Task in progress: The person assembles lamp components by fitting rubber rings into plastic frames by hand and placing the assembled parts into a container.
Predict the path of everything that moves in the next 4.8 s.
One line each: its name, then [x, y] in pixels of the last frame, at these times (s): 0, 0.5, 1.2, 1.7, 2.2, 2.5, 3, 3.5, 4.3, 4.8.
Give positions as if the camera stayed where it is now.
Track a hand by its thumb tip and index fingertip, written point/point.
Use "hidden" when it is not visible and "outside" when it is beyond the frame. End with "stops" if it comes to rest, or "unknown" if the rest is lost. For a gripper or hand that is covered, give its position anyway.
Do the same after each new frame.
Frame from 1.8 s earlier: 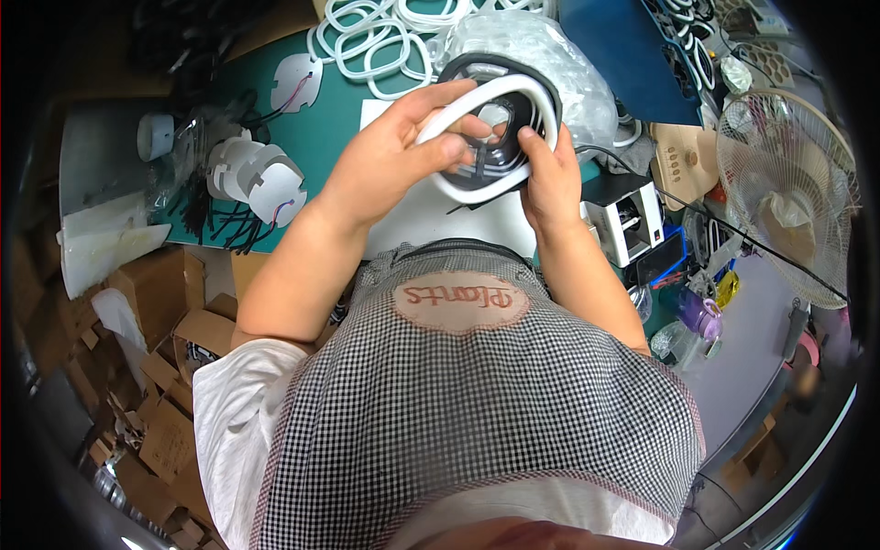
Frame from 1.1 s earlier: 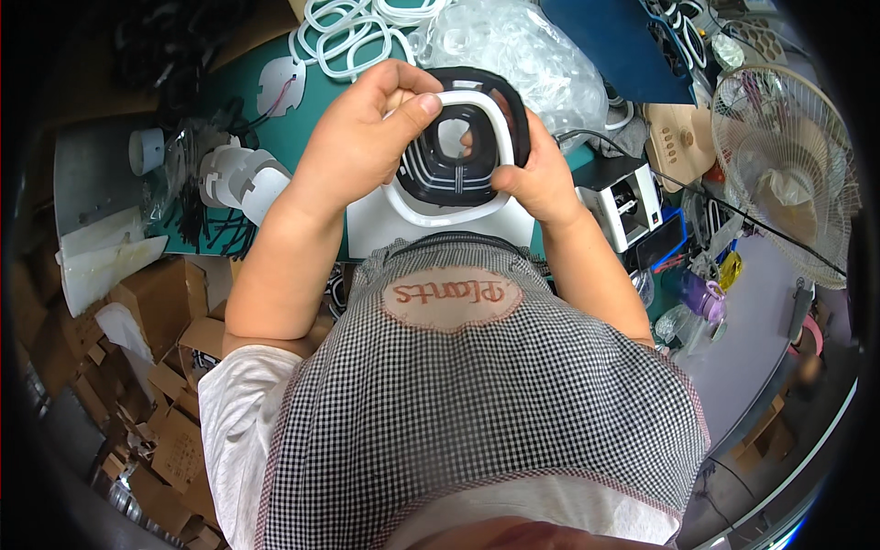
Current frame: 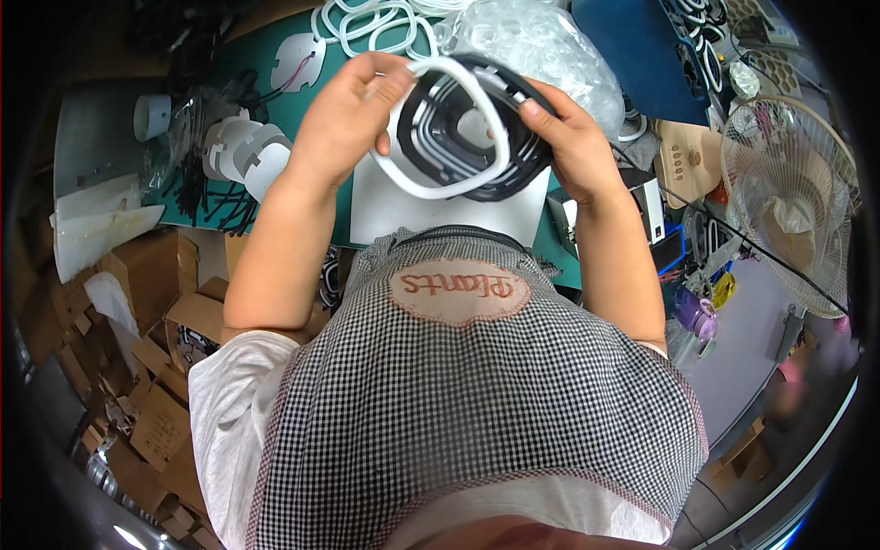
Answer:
white rubber ring: [439, 128] [472, 132] [474, 148] [496, 134] [501, 115] [476, 99] outside outside stops
black plastic lamp frame: [477, 126] [475, 121] [480, 141] [496, 134] [502, 117] [477, 100] outside outside stops
white rubber ring: [375, 30] [375, 30] [375, 30] [375, 30] [375, 30] [375, 30] [375, 30] [375, 30] [372, 18] [241, 32]
left hand: [423, 92]/[423, 85] [418, 70]/[433, 88] [458, 87]/[430, 89] [431, 92]/[432, 92] [457, 134]/[461, 150] [473, 141]/[472, 155] [418, 100]/[426, 106] [319, 73]/[310, 70] [356, 44]/[360, 37] [253, 2]/[251, 14]
right hand: [520, 108]/[503, 86] [557, 107]/[508, 80] [518, 131]/[504, 107] [537, 108]/[529, 98] [553, 92]/[538, 82] [530, 85]/[520, 76] outside [456, 35]/[455, 18] [450, 55]/[445, 48] [450, 55]/[447, 48]

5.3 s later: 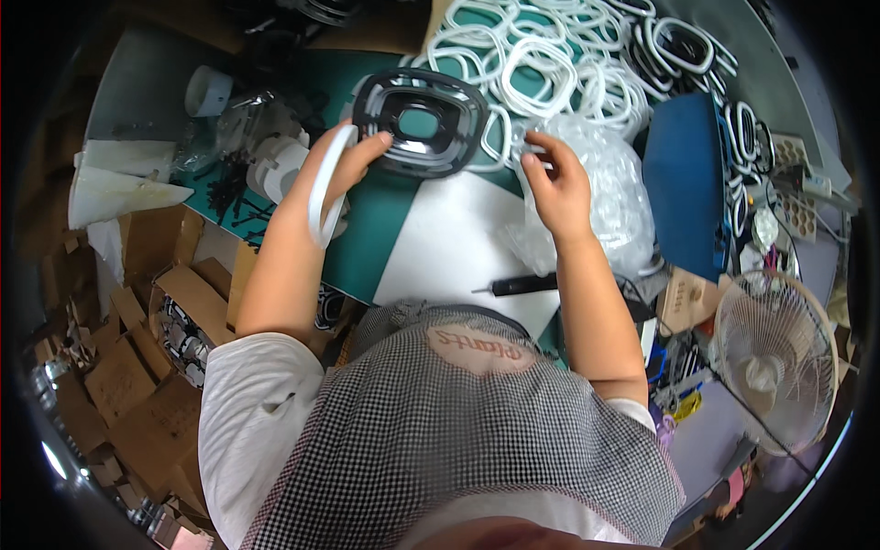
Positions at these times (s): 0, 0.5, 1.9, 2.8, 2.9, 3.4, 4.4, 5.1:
white rubber ring: [331, 186] [463, 215] [514, 265] [527, 256] [526, 256] [499, 283] [605, 101] [673, 19]
black plastic lamp frame: [418, 122] [502, 250] [526, 273] [527, 266] [526, 266] [501, 287] [608, 105] [671, 22]
left hand: [392, 132]/[388, 129] [417, 158]/[439, 160] [471, 218]/[465, 229] [482, 254]/[481, 251] [483, 254]/[482, 251] [489, 212]/[491, 202] [474, 109]/[481, 110] [340, 74]/[326, 69]
right hand: [525, 160]/[530, 136] [546, 224]/[522, 206] [543, 263]/[542, 225] [563, 251]/[553, 227] [562, 251]/[552, 228] [538, 272]/[527, 244] [618, 136]/[603, 136] [528, 120]/[530, 102]

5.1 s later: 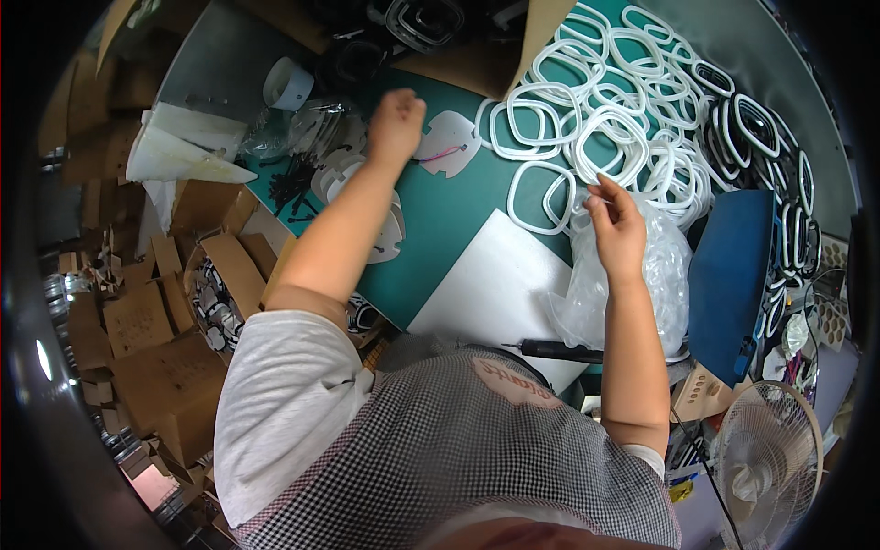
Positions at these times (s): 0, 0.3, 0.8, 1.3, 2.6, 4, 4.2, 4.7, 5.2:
white rubber ring: [540, 198] [540, 198] [540, 198] [538, 195] [576, 331] [579, 324] [567, 337] [564, 344] [708, 149]
black plastic lamp frame: hidden [359, 64] [498, 167] [629, 292] [582, 341] [578, 327] [566, 340] [565, 345] [709, 154]
left hand: [421, 104]/[408, 94] [387, 73]/[370, 53] [491, 204]/[503, 180] [540, 234]/[541, 217] [546, 389]/[568, 382] [538, 334]/[547, 324] [524, 344]/[526, 336] [532, 346]/[523, 330] [553, 258]/[558, 236]
right hand: [594, 197]/[600, 178] [579, 208]/[586, 186] [564, 218]/[547, 209] [640, 317]/[637, 290] [620, 373]/[617, 332] [610, 354]/[604, 325] [609, 357]/[632, 318] [597, 321]/[600, 301] [741, 192]/[728, 187]

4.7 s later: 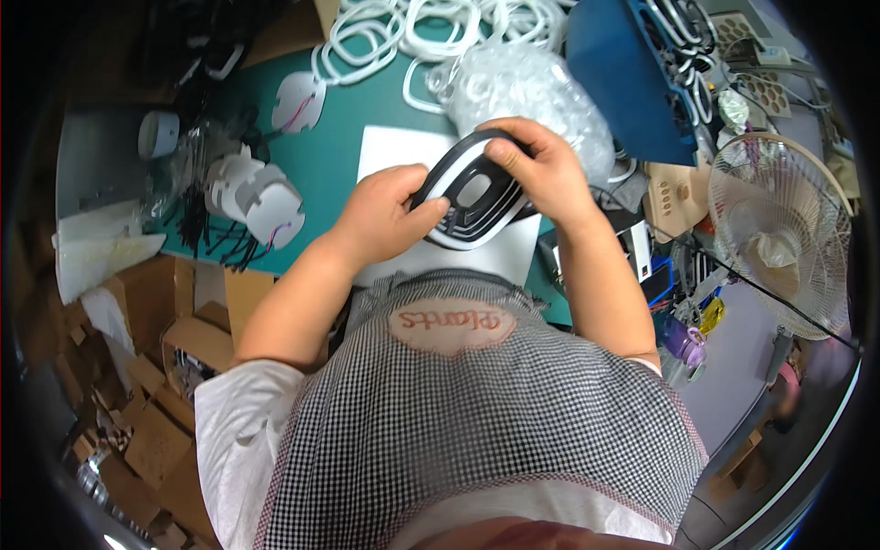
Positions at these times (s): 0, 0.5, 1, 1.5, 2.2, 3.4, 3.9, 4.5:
white rubber ring: [474, 191] outside hidden hidden hidden hidden hidden hidden
black plastic lamp frame: [473, 188] outside hidden hidden hidden hidden hidden hidden
white rubber ring: [360, 34] [360, 34] [360, 34] [359, 42] [244, 39] [451, 212] [441, 173] [440, 173]
black plastic lamp frame: hidden hidden hidden hidden hidden [489, 126] [463, 176] [458, 189]
left hand: [440, 207]/[424, 200] [403, 113]/[404, 99] [344, 111]/[344, 111] [381, 68]/[373, 55] [227, 33]/[210, 52] [437, 172]/[440, 176] [386, 134]/[402, 144] [386, 144]/[403, 134]
right hand: [486, 145]/[482, 132] outside outside [432, 77]/[429, 68] [434, 79]/[429, 74] [486, 160]/[475, 153] [499, 191]/[508, 174] [517, 190]/[517, 187]

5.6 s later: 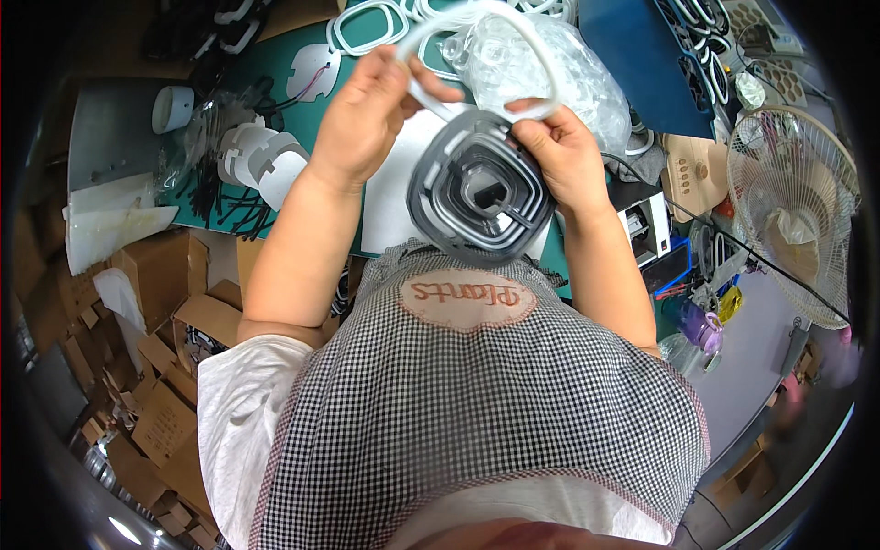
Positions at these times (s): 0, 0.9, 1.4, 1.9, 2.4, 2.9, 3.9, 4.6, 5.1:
white rubber ring: [478, 63] [461, 134] [470, 138] [466, 150] [489, 111] [462, 120] outside hidden hidden
black plastic lamp frame: [483, 188] [471, 131] [473, 133] [469, 146] [488, 111] [463, 116] outside hidden hidden
left hand: [383, 58]/[411, 59] [401, 73]/[422, 93] [436, 88]/[409, 83] [444, 93]/[438, 84] [454, 145]/[452, 133] [431, 67]/[440, 65] outside [273, 9]/[245, 1] [259, 9]/[262, 6]
right hand: [518, 122]/[512, 115] [527, 136]/[524, 113] [520, 141]/[526, 117] [511, 139]/[508, 117] [529, 114]/[519, 100] [501, 121]/[495, 103] outside [486, 15]/[478, 14] [492, 40]/[483, 39]

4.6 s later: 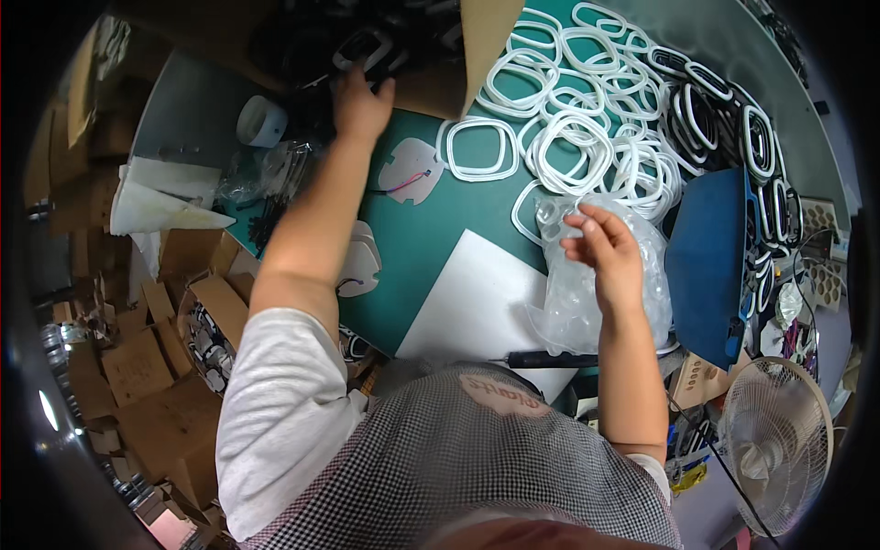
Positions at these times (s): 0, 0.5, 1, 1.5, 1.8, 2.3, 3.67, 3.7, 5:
white rubber ring: [481, 147] [481, 147] [481, 147] [479, 149] [507, 198] [515, 328] [524, 432] [526, 431] [561, 389]
black plastic lamp frame: hidden [378, 63] [521, 264] [559, 292] [567, 300] [554, 335] [529, 431] [530, 431] [560, 390]
left hand: [392, 82]/[367, 57] [379, 85]/[382, 76] [482, 236]/[500, 235] [475, 177]/[474, 163] [452, 195]/[467, 197] [467, 295]/[488, 301] [545, 403]/[524, 386] [542, 399]/[521, 382] [525, 414]/[524, 397]
right hand: [592, 220]/[584, 207] [585, 248]/[577, 234] [547, 273]/[540, 257] [584, 307]/[578, 293] [600, 319]/[588, 300] [593, 361]/[589, 326] [546, 445]/[549, 402] [547, 443]/[548, 403] [609, 392]/[593, 367]

